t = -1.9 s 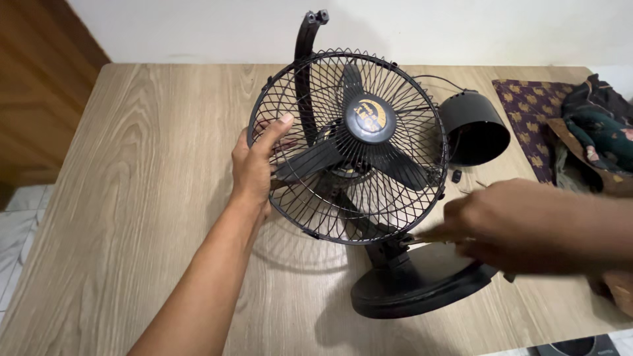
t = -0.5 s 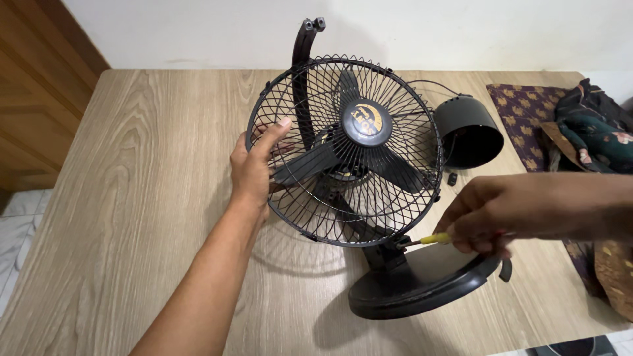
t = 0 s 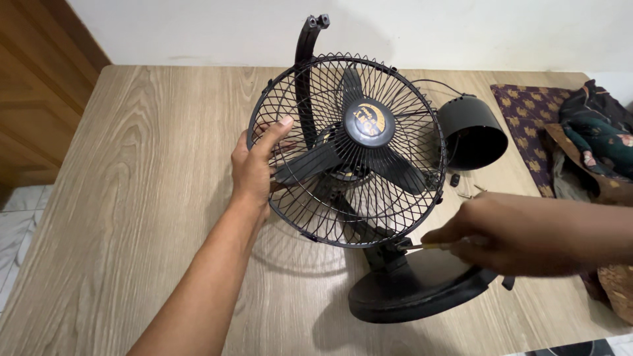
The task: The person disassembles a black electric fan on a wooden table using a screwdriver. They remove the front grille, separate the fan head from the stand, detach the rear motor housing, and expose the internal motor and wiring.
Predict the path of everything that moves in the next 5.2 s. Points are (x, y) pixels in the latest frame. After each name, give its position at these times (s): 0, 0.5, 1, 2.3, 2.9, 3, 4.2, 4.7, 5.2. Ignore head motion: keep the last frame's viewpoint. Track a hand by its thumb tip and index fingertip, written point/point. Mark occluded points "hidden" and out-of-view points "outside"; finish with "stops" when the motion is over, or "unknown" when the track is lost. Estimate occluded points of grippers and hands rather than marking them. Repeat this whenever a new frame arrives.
yellow and red screwdriver: (455, 243) (438, 244) (445, 244) (454, 252) (454, 255) (454, 255) (416, 252) (441, 246) (443, 247)
right hand: (463, 250)/(436, 247) (456, 243)/(451, 232) (443, 252)/(430, 248) (455, 263)/(449, 258) (463, 268)/(448, 258) (459, 268)/(444, 260) (474, 278)/(432, 257) (448, 249)/(445, 245) (500, 258)/(439, 240)

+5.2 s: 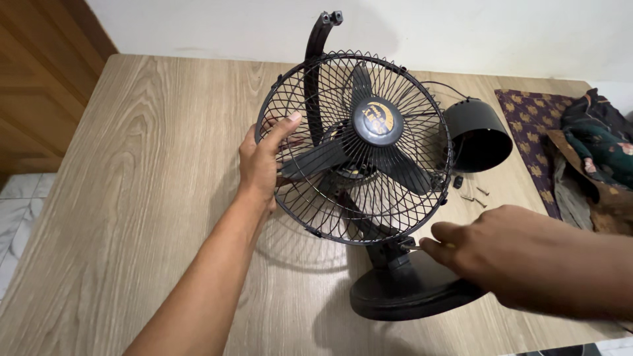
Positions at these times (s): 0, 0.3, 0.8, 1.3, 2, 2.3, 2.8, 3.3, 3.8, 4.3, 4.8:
yellow and red screwdriver: (445, 245) (415, 245) (458, 236) (463, 239) (456, 247) (440, 246) (426, 250) (451, 245) (456, 248) (443, 239) (455, 241)
right hand: (502, 257)/(441, 238) (459, 257)/(426, 241) (475, 241)/(464, 236) (458, 250)/(452, 248) (454, 261)/(441, 243) (445, 247)/(480, 269) (463, 267)/(450, 260) (469, 255)/(476, 261) (466, 259)/(456, 255) (447, 246)/(445, 246) (448, 253)/(426, 248)

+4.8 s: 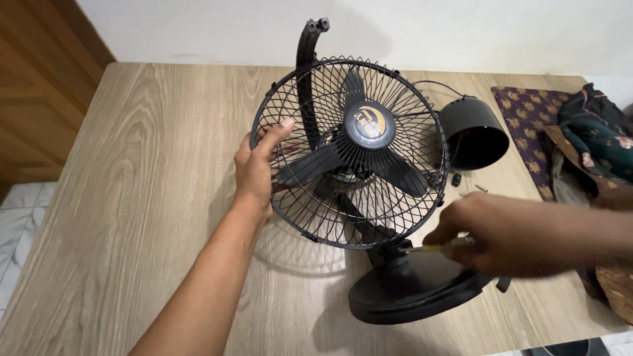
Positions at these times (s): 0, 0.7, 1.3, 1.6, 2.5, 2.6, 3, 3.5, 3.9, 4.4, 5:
yellow and red screwdriver: (455, 243) (443, 243) (411, 251) (448, 239) (440, 242) (440, 243) (435, 250) (460, 237) (441, 241) (437, 240) (404, 251)
right hand: (448, 256)/(426, 251) (448, 251)/(437, 254) (455, 257)/(416, 240) (454, 241)/(450, 242) (447, 243)/(421, 242) (460, 245)/(443, 245) (453, 258)/(424, 255) (452, 238)/(431, 230) (441, 248)/(418, 242) (435, 245)/(427, 238) (448, 255)/(424, 243)

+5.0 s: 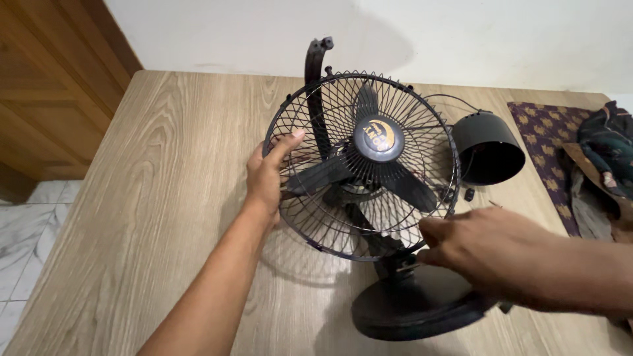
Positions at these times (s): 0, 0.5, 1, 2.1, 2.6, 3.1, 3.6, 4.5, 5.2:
yellow and red screwdriver: (415, 265) (466, 244) (481, 266) (466, 274) (433, 266) (426, 264) (456, 258) (466, 254) (457, 260)
right hand: (461, 271)/(436, 258) (460, 245)/(455, 241) (472, 273)/(467, 263) (451, 282)/(453, 270) (467, 289)/(470, 289) (475, 270)/(431, 262) (461, 269)/(435, 253) (452, 267)/(437, 255) (473, 266)/(473, 268)

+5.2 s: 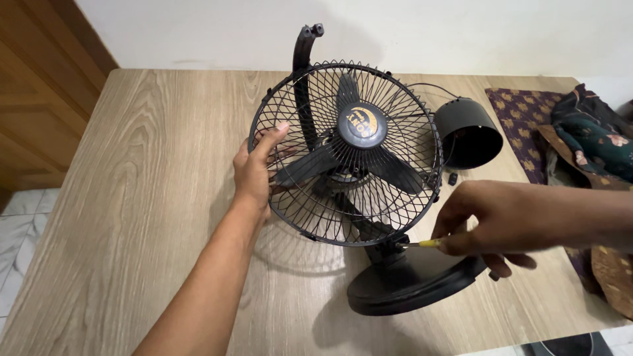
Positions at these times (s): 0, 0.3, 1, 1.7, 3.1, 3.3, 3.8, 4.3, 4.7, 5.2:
yellow and red screwdriver: (441, 242) (450, 242) (444, 236) (456, 227) (454, 253) (453, 253) (451, 253) (453, 254) (452, 256) (435, 254)
right hand: (457, 246)/(457, 249) (446, 252)/(434, 249) (429, 241)/(434, 244) (441, 239)/(436, 234) (451, 259)/(476, 242) (451, 262)/(476, 242) (453, 267)/(473, 244) (449, 259)/(477, 247) (460, 280)/(466, 252) (460, 275)/(448, 255)

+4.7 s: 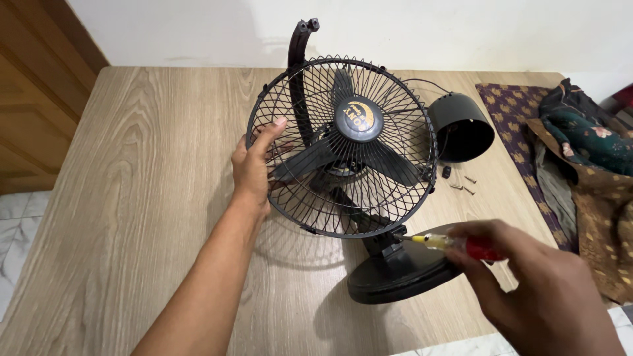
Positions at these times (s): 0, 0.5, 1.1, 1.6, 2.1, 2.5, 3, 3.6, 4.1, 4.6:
yellow and red screwdriver: (450, 243) (435, 241) (448, 231) (468, 224) (469, 156) (472, 150) (471, 150) stops
left hand: (280, 122)/(278, 124) (282, 122)/(279, 125) (279, 123)/(277, 125) (279, 120)/(279, 123) (282, 118)/(253, 114) (394, 198)/(391, 181) (397, 239)/(398, 240) (414, 255)/(403, 229) (393, 234)/(382, 243) (408, 242)/(398, 238)
right hand: (459, 265)/(464, 238) (458, 260)/(446, 242) (450, 234)/(456, 230) (493, 229)/(474, 216) (440, 147)/(432, 166) (437, 157)/(439, 157) (436, 154)/(439, 156) (434, 157)/(432, 155) stops

